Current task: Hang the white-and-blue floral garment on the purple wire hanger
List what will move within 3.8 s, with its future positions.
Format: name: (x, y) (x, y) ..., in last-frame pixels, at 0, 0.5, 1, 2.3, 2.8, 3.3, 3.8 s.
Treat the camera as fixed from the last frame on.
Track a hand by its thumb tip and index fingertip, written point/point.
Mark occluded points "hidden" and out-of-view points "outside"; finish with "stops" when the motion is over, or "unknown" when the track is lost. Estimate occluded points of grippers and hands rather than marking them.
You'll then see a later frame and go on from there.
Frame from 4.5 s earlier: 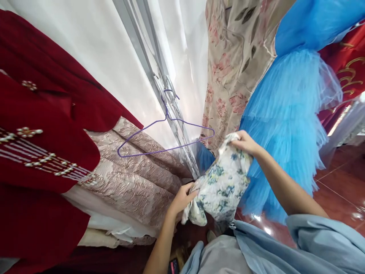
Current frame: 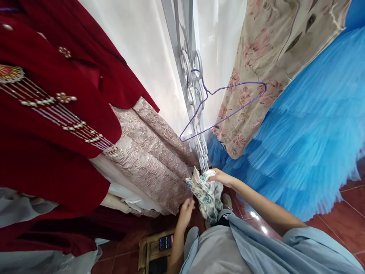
white-and-blue floral garment: (206, 195) (210, 185) (211, 168) (219, 135) (203, 149) (197, 148) (198, 143)
left hand: (192, 195)/(194, 192) (197, 180)/(201, 177) (174, 140)/(178, 136) (179, 133)/(178, 130) (194, 143)/(195, 132) (194, 171)/(193, 169) unknown
right hand: (206, 183)/(205, 181) (219, 175)/(220, 175) (230, 148)/(230, 151) (250, 117)/(245, 114) (213, 153)/(213, 144) (198, 165)/(200, 164) (200, 168)/(201, 173)

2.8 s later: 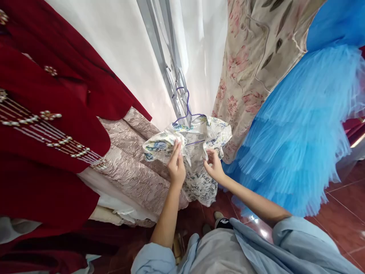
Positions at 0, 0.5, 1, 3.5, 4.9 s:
white-and-blue floral garment: (193, 158) (189, 155) (190, 150) (200, 158) (222, 189)
left hand: (182, 153)/(183, 142) (187, 179)/(186, 176) unknown
right hand: (203, 161)/(203, 152) (191, 172)/(193, 170) (192, 175)/(194, 180) (224, 140)/(227, 148) (254, 151)/(248, 153)

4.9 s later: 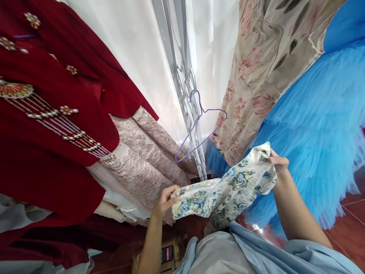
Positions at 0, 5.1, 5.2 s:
white-and-blue floral garment: (228, 192) (190, 174) (191, 174)
right hand: (263, 154)/(256, 156) (189, 124)/(191, 130) (189, 125)/(191, 131)

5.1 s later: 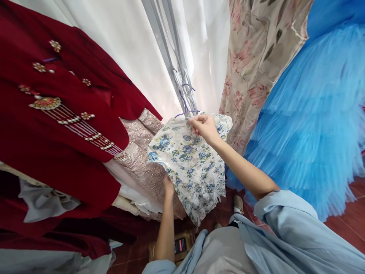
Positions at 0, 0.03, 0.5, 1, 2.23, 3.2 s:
white-and-blue floral garment: (191, 164) (192, 163) (204, 149) (203, 148) (201, 158) (218, 161)
right hand: (187, 119)/(189, 124) (187, 120)/(190, 125) (191, 125)/(193, 130) (192, 135)/(194, 139) (190, 175)/(189, 163) (229, 104)/(231, 112)

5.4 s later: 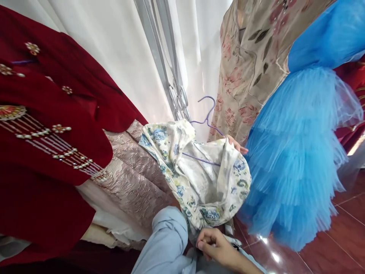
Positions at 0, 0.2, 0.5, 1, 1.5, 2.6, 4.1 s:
white-and-blue floral garment: (200, 179) (188, 179) (185, 174) (187, 170) (188, 168) (195, 170) (194, 185)
right hand: (195, 243)/(198, 248) (206, 226)/(208, 233) (201, 205)/(201, 198) (197, 206)/(199, 206) (202, 210)/(205, 214) (192, 133)/(193, 140) (191, 200)/(193, 185)

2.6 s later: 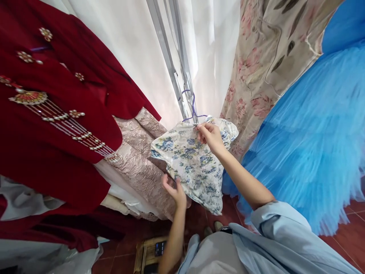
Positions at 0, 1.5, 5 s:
white-and-blue floral garment: (195, 160) (196, 173) hidden
left hand: (178, 177)/(167, 174) (169, 159)/(172, 160) unknown
right hand: (195, 123)/(196, 130) (191, 186)/(195, 173) (235, 184)/(235, 183)

